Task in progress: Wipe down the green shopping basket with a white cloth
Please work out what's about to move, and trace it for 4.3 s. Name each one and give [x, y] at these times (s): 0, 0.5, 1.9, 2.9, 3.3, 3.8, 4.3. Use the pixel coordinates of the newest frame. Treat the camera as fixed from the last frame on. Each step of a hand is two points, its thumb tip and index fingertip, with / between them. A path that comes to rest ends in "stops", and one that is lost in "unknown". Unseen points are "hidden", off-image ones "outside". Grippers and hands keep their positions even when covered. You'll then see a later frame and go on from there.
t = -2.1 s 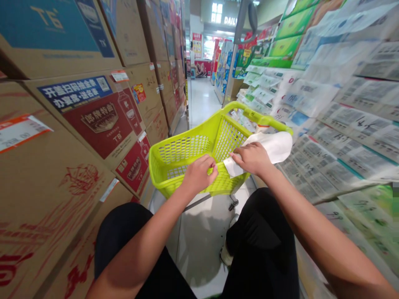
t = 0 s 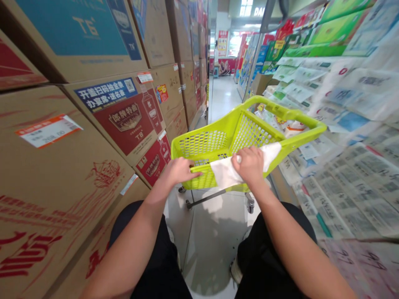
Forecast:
white cloth: [244, 164] [223, 170] [231, 168] [227, 170] [259, 156] [236, 168] [251, 166]
left hand: [201, 173]/[191, 171] [200, 179]/[190, 176] [193, 178]/[184, 173] [201, 179]/[194, 173] [199, 178]/[189, 175] [192, 178]/[184, 174] [193, 181]/[185, 175]
right hand: [235, 154]/[237, 159] [210, 168]/[214, 168] [218, 167]/[222, 161] [216, 165]/[219, 164] [249, 149]/[248, 153] [223, 167]/[225, 162] [234, 163]/[239, 160]

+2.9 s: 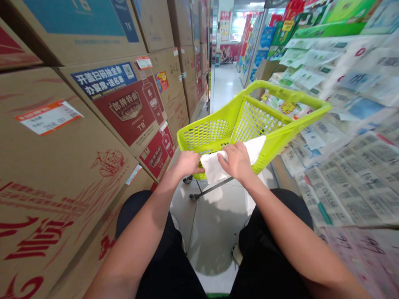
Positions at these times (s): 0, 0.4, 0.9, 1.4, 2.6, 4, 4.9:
lime green shopping cart: [241, 130] [240, 130] [241, 132] [246, 133] [251, 133] [252, 132] [245, 132]
white cloth: [232, 159] [264, 146] [241, 158] [257, 156] [245, 162] [230, 167] [256, 153]
left hand: [205, 169]/[197, 163] [203, 168]/[193, 165] [196, 168]/[188, 165] [197, 170]/[189, 165] [199, 171]/[191, 166] [205, 168]/[198, 165] [200, 165]/[197, 162]
right hand: [220, 154]/[224, 154] [254, 138]/[253, 143] [228, 156]/[229, 152] [239, 152]/[244, 150] [229, 158]/[236, 155] [217, 161]/[222, 160] [243, 150]/[248, 148]

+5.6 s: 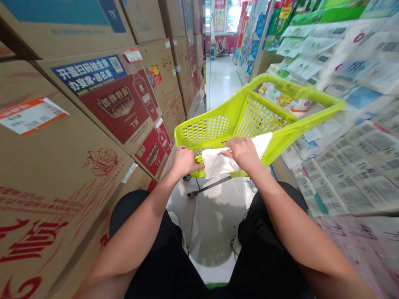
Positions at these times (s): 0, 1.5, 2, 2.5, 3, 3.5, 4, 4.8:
white cloth: [236, 155] [224, 157] [269, 145] [247, 153] [235, 156] [244, 152] [277, 138] [238, 154]
right hand: [221, 153]/[228, 150] [207, 160]/[211, 154] [250, 136]/[252, 140] [234, 144]/[236, 147] [216, 155]/[221, 152] [226, 152]/[226, 148] [260, 136]/[258, 137] [221, 157]/[223, 149]

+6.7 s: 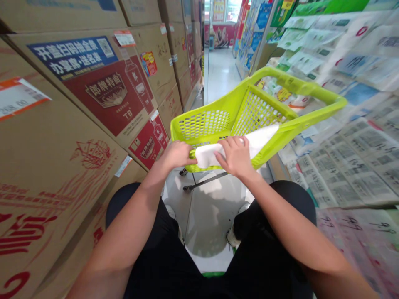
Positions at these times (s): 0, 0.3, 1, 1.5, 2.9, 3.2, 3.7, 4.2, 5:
white cloth: [236, 147] [272, 136] [281, 133] [268, 137] [295, 121] [302, 117] [297, 119] [225, 151] [233, 151]
left hand: [197, 160]/[190, 156] [194, 158]/[187, 156] [196, 158]/[187, 156] [194, 157]/[186, 155] [191, 156]/[184, 156] [191, 157]/[182, 157] [193, 158]/[184, 158] [197, 159]/[194, 157] [186, 160]/[186, 149]
right hand: [219, 150]/[222, 145] [254, 131]/[252, 132] [260, 128]/[259, 129] [251, 132]/[251, 134] [275, 124]/[277, 120] [286, 117]/[287, 114] [287, 118]/[284, 117] [207, 153]/[211, 148] [217, 156]/[222, 149]

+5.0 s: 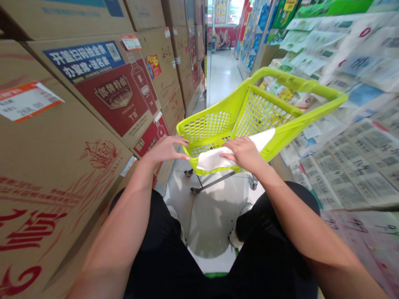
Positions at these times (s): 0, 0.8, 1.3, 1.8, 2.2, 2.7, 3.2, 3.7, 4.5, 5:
lime green shopping cart: [248, 120] [258, 119] [246, 114] [234, 112] [231, 112] [229, 111] [229, 111] [229, 111] [233, 113] [233, 113]
white cloth: [236, 152] [232, 167] [247, 151] [246, 144] [233, 152] [225, 151] [232, 155] [239, 149] [232, 155] [220, 159]
left hand: [190, 160]/[189, 149] [207, 160]/[202, 149] [209, 156]/[215, 145] [212, 156]/[221, 145] [215, 147]/[215, 148] [205, 138]/[205, 134] [210, 148]/[211, 146] [209, 142]/[212, 143] [205, 135]/[203, 132] [203, 138]/[200, 136]
right hand: [220, 156]/[224, 149] [215, 171]/[229, 167] [234, 160]/[244, 160] [225, 154]/[227, 148] [227, 155]/[231, 141] [241, 149]/[237, 149] [258, 142]/[259, 136] [262, 132]/[263, 131] [222, 155]/[232, 156] [204, 157]/[210, 156]

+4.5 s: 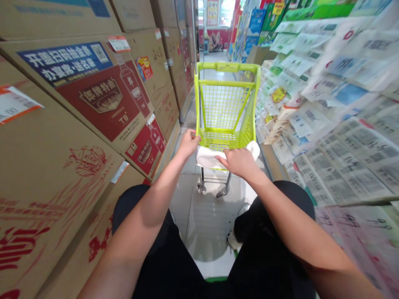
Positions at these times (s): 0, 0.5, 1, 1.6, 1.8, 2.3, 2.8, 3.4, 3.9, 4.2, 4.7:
white cloth: [227, 156] [214, 161] [221, 162] [214, 163] [214, 163] [211, 166] [217, 165] [215, 162] [216, 167] [214, 162] [217, 169]
left hand: [199, 137]/[197, 134] [197, 140]/[194, 138] [197, 140]/[196, 132] [196, 144]/[200, 134] [194, 141]/[196, 131] [201, 147]/[200, 135] [193, 142]/[194, 133] [186, 138]/[187, 129] [199, 145]/[199, 135] [187, 139]/[188, 130] [199, 147]/[199, 138]
right hand: [216, 157]/[227, 157] [198, 159]/[205, 158] [210, 163]/[217, 160] [205, 162]/[212, 161] [208, 162]/[215, 161] [199, 163]/[205, 162] [208, 164]/[215, 163] [211, 163]/[215, 162] [205, 163]/[208, 163] [209, 163]/[215, 162] [205, 166]/[212, 166]

